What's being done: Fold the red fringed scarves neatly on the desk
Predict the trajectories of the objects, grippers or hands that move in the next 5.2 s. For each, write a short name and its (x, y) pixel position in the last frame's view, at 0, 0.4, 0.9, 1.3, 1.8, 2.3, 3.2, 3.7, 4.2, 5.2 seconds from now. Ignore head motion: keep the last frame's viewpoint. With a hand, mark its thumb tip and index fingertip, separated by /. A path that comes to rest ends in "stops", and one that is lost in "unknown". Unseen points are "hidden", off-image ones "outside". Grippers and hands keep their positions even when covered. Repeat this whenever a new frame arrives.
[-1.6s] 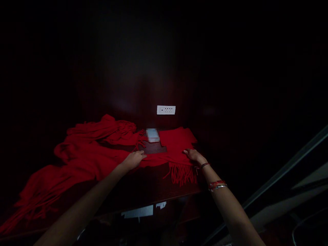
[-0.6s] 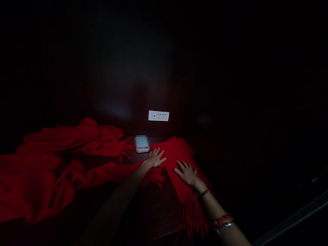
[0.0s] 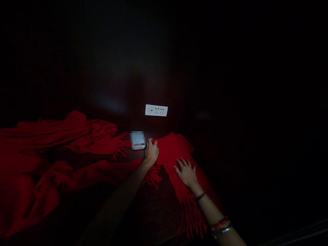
red fringed scarf: (179, 165) (179, 165) (177, 164) (178, 165) (177, 164) (175, 162) (174, 167) (174, 168) (164, 168) (166, 164)
left hand: (158, 147)/(157, 143) (160, 148)/(160, 141) (153, 146)/(156, 138) (158, 148)/(160, 142) (154, 152)/(154, 151) (154, 155)/(154, 150) (153, 146)/(151, 143) (159, 155)/(161, 152) (145, 153)/(144, 151) (156, 141)/(156, 140)
right hand: (174, 167)/(176, 160) (174, 165)/(175, 160) (169, 153)/(168, 150) (166, 156)/(166, 150) (166, 153)/(168, 151) (159, 156)/(163, 149) (174, 165)/(175, 157) (178, 165)/(181, 154) (172, 170)/(171, 159) (178, 143)/(177, 144)

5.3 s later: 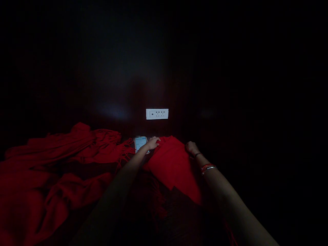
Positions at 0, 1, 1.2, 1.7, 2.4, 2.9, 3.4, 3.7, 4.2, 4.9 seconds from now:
red fringed scarf: (174, 166) (176, 171) (175, 171) (176, 173) (180, 169) (182, 168) (180, 167) (180, 167) (183, 162) (183, 162)
left hand: (159, 144)/(161, 141) (158, 172)/(158, 168) (154, 178)/(156, 176) (152, 181)/(156, 178) (157, 163)/(160, 159) (158, 160)/(161, 155) (152, 161)/(159, 159) (161, 169)/(161, 159) (163, 156)/(164, 150) (168, 160)/(166, 149)
right hand: (185, 145)/(184, 147) (168, 165)/(171, 153) (163, 180)/(166, 170) (165, 179)/(167, 174) (175, 167)/(170, 163) (171, 167)/(169, 157) (172, 179)/(167, 171) (170, 177)/(172, 164) (170, 167)/(173, 157) (176, 167)/(179, 157)

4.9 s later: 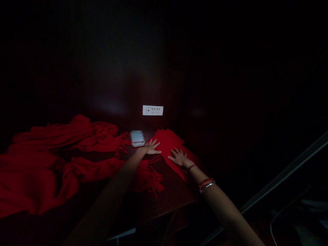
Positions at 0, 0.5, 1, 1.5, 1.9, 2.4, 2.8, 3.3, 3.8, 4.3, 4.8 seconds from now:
red fringed scarf: (173, 152) (173, 150) (172, 149) (169, 147) (170, 147) (169, 148) (167, 149) (170, 162) stops
red fringed scarf: (50, 178) (50, 178) (50, 178) (50, 178) (50, 178) (50, 178) (50, 178) (37, 182) (39, 182) (37, 179) (76, 165)
left hand: (160, 151)/(159, 142) (154, 146)/(157, 142) (150, 141)/(152, 139) (155, 137)/(157, 137) (161, 144)/(164, 140) (164, 141)/(165, 137) (152, 136)/(151, 132) (101, 166)/(104, 161) (101, 167)/(101, 158) (100, 163)/(104, 157) (61, 169)/(66, 163)
right hand: (167, 156)/(170, 149) (163, 160)/(159, 155) (162, 155)/(161, 155) (161, 151)/(162, 150) (164, 151)/(169, 145) (169, 143)/(173, 138) (166, 142)/(169, 137) (123, 170)/(128, 161) (147, 152)/(146, 154) (125, 163)/(121, 161) (176, 126)/(175, 128)

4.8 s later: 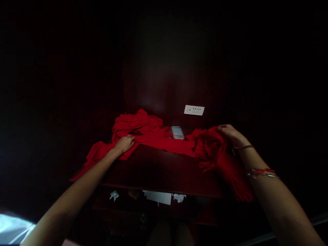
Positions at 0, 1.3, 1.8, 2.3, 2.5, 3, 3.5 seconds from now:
left hand: (135, 142)/(136, 139) (124, 119)/(123, 120) (160, 151)/(164, 143) (163, 143)/(164, 139) (164, 142)/(166, 139) (151, 132)/(154, 131) (169, 146)/(171, 138)
right hand: (220, 126)/(218, 129) (192, 124)/(187, 123) (186, 152)/(185, 141) (188, 134)/(186, 132) (188, 134)/(186, 133) (184, 144)/(184, 136) (179, 144)/(177, 141)

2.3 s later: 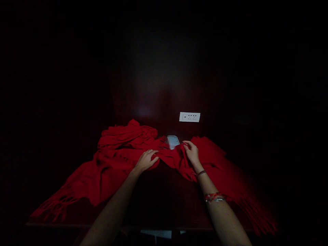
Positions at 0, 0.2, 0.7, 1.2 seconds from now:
left hand: (157, 157)/(158, 152) (158, 156)/(160, 151) (142, 144)/(146, 143) (164, 160)/(166, 150)
right hand: (185, 144)/(183, 141) (185, 144)/(182, 144) (182, 157)/(180, 147) (176, 158)/(173, 154)

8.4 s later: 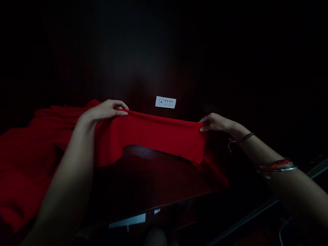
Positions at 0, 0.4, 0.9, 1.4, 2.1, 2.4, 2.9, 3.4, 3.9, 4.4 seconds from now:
red fringed scarf: (113, 135) (114, 141) (116, 143) (108, 148) (107, 148) (108, 147) (108, 149) (107, 149) (105, 149) (98, 149)
left hand: (129, 114)/(128, 112) (126, 121)/(125, 122) (125, 122)/(129, 120) (152, 135)/(154, 133) (166, 155)/(167, 149) (158, 146)/(157, 143) (158, 148)/(156, 143) (160, 151)/(157, 145) (151, 158)/(153, 151) (142, 151)/(145, 150)
right hand: (200, 130)/(197, 128) (205, 130)/(205, 128) (210, 131)/(207, 130) (192, 139)/(190, 137) (188, 150)/(189, 144) (184, 139)/(184, 137) (187, 137)/(187, 138) (182, 135)/(182, 132) (162, 148)/(163, 141) (157, 161)/(155, 151)

